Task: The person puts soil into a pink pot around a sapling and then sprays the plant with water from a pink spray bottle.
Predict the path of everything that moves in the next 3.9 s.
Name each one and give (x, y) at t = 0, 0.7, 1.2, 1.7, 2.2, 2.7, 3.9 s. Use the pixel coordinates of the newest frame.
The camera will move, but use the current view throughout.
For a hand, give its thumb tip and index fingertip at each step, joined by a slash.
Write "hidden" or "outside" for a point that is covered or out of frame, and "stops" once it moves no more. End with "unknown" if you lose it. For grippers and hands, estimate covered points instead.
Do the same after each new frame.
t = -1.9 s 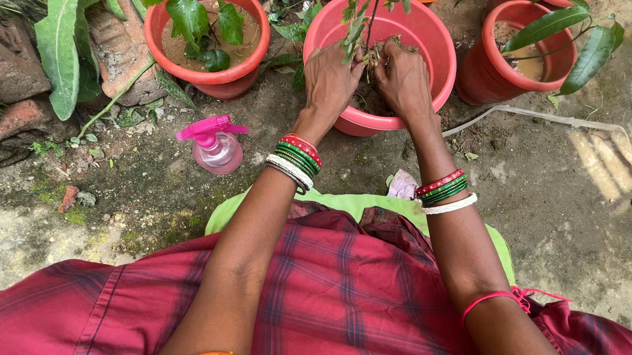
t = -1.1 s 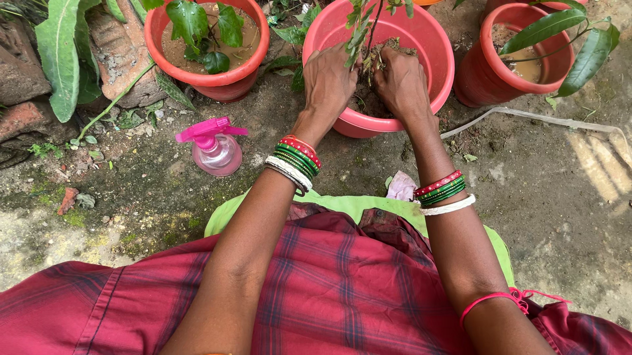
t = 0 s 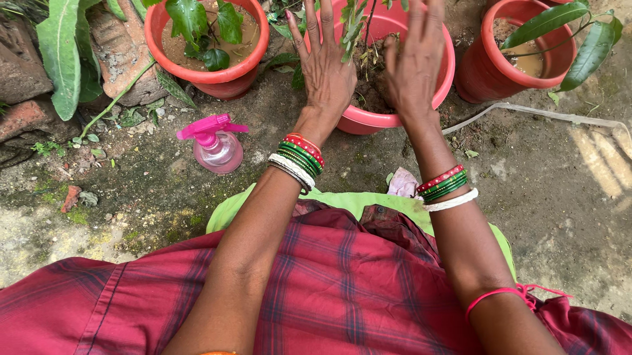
left hand: (347, 48)/outside (346, 67)/(347, 34) (346, 69)/(340, 34) (351, 67)/(344, 28) (349, 66)/(339, 30) (350, 65)/(341, 23) (338, 59)/(347, 40)
right hand: (392, 40)/outside (396, 44)/(414, 2) (395, 57)/(391, 50) (391, 64)/(386, 63) (387, 71)/(380, 70) (402, 67)/(427, 31) outside/(346, 340)

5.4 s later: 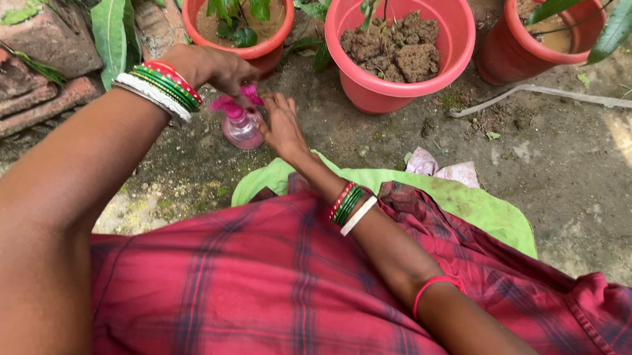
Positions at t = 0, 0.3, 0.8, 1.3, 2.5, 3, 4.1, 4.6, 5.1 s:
pink spray bottle: (240, 118) (249, 119) (322, 96) (461, 64) (486, 50) (501, 71) (468, 25) (528, 47) (461, 75)
thin leafy sapling: (376, 14) (376, 14) (376, 14) (376, 14) outside outside outside stops
left hand: (248, 108)/(244, 88) (247, 91)/(243, 91) (341, 51)/(333, 68) (379, 18)/(358, 50) outside outside (362, 20)/(374, 4) (348, 26)/outside (371, 42)/(370, 12)
right hand: (260, 126)/(262, 95) (263, 123)/(267, 81) (307, 93)/(334, 52) (429, 55)/(464, 1) (468, 27)/outside (470, 45)/outside (446, 24)/outside (519, 36)/(542, 32) (451, 73)/(487, 44)

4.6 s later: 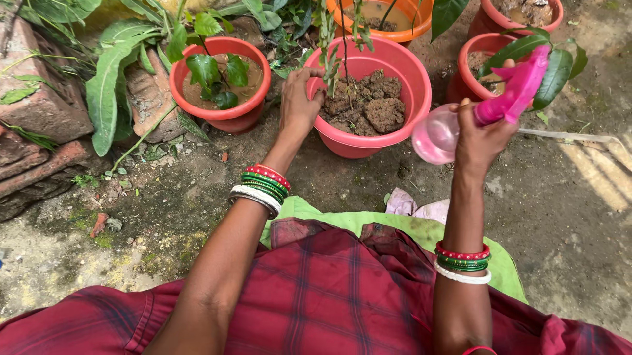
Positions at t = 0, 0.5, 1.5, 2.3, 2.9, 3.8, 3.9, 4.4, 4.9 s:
pink spray bottle: (472, 113) (425, 131) (402, 149) stops
thin leafy sapling: (342, 41) (342, 41) (375, 50) (372, 65) (371, 72) (358, 56) (354, 55) stops
left hand: (319, 96)/(319, 75) (340, 108)/(337, 84) (369, 68)/(367, 61) (342, 105)/(349, 71) (352, 114)/(357, 84) (360, 89)/(356, 83) stops
right hand: (466, 100)/(485, 96) (417, 127)/(444, 101) (368, 90)/(369, 83) (367, 86)/(369, 87) (367, 88)/(371, 88) (402, 80)/(392, 77) (390, 80)/(385, 74) (391, 83)/(389, 84) (393, 87)/(387, 82)

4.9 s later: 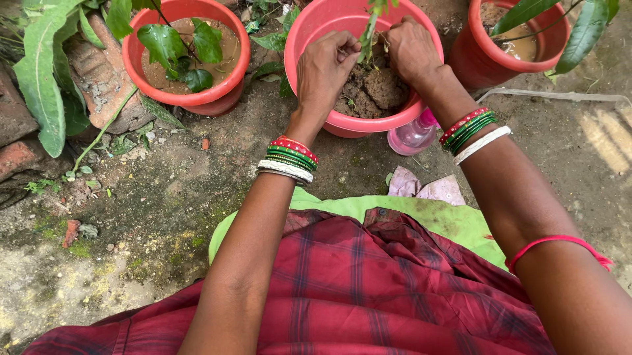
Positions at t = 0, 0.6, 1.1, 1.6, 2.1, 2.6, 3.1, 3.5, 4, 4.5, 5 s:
thin leafy sapling: (370, 32) (366, 25) (366, 22) (364, 26) (364, 31) (362, 22) (357, 18) (359, 26) (359, 32) (362, 22) (355, 28)
right hand: (395, 50)/(388, 45) (399, 35)/(396, 20) (404, 30)/(394, 25) (382, 52)/(378, 42) (382, 44)/(372, 37) (386, 32)/(376, 23) (359, 72)/(360, 54) (364, 70)/(363, 59) (360, 66)/(361, 59) (356, 72)/(359, 59) (350, 64)/(358, 52)

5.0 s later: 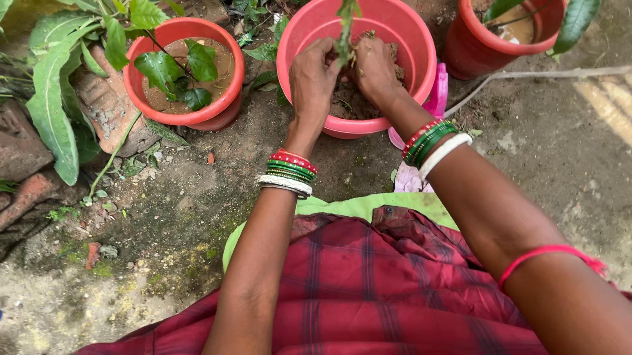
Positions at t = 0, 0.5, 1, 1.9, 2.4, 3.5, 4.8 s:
thin leafy sapling: (346, 34) (344, 13) (343, 13) (347, 30) (341, 26) stops
left hand: (342, 62)/(337, 54) (341, 62)/(339, 49) (343, 60)/(337, 52) (341, 57)/(338, 45) (340, 65)/(334, 48) (362, 101)/(337, 77) (360, 99)/(348, 94)
right hand: (344, 70)/(351, 57) (391, 53)/(382, 44) (392, 50)/(389, 44) (357, 53)/(354, 55) (362, 55)/(361, 51) (380, 56)/(374, 51) (366, 60)/(355, 52)

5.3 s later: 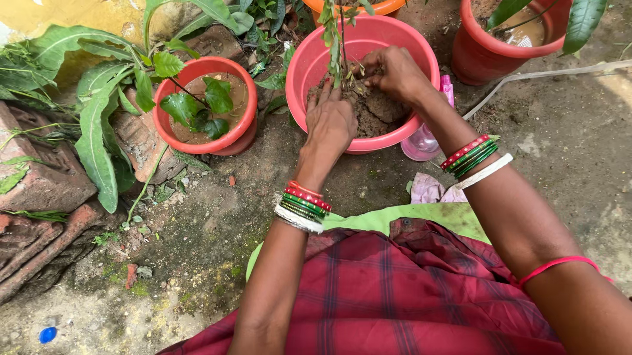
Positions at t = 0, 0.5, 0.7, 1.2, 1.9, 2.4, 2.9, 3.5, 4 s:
left hand: (352, 116)/(348, 110) (356, 114)/(350, 112) (356, 113)/(351, 105) (355, 110)/(349, 98) (353, 108)/(349, 100) (345, 105)/(342, 90) (335, 69)/(337, 69) (342, 78)/(342, 81) (341, 102)/(335, 80)
right hand: (372, 82)/(355, 67) (367, 56)/(350, 44) (353, 66)/(343, 54) (355, 70)/(344, 54) (357, 75)/(349, 72) (360, 73)/(350, 68) (364, 84)/(362, 73) (368, 76)/(365, 72) (361, 80)/(360, 70)

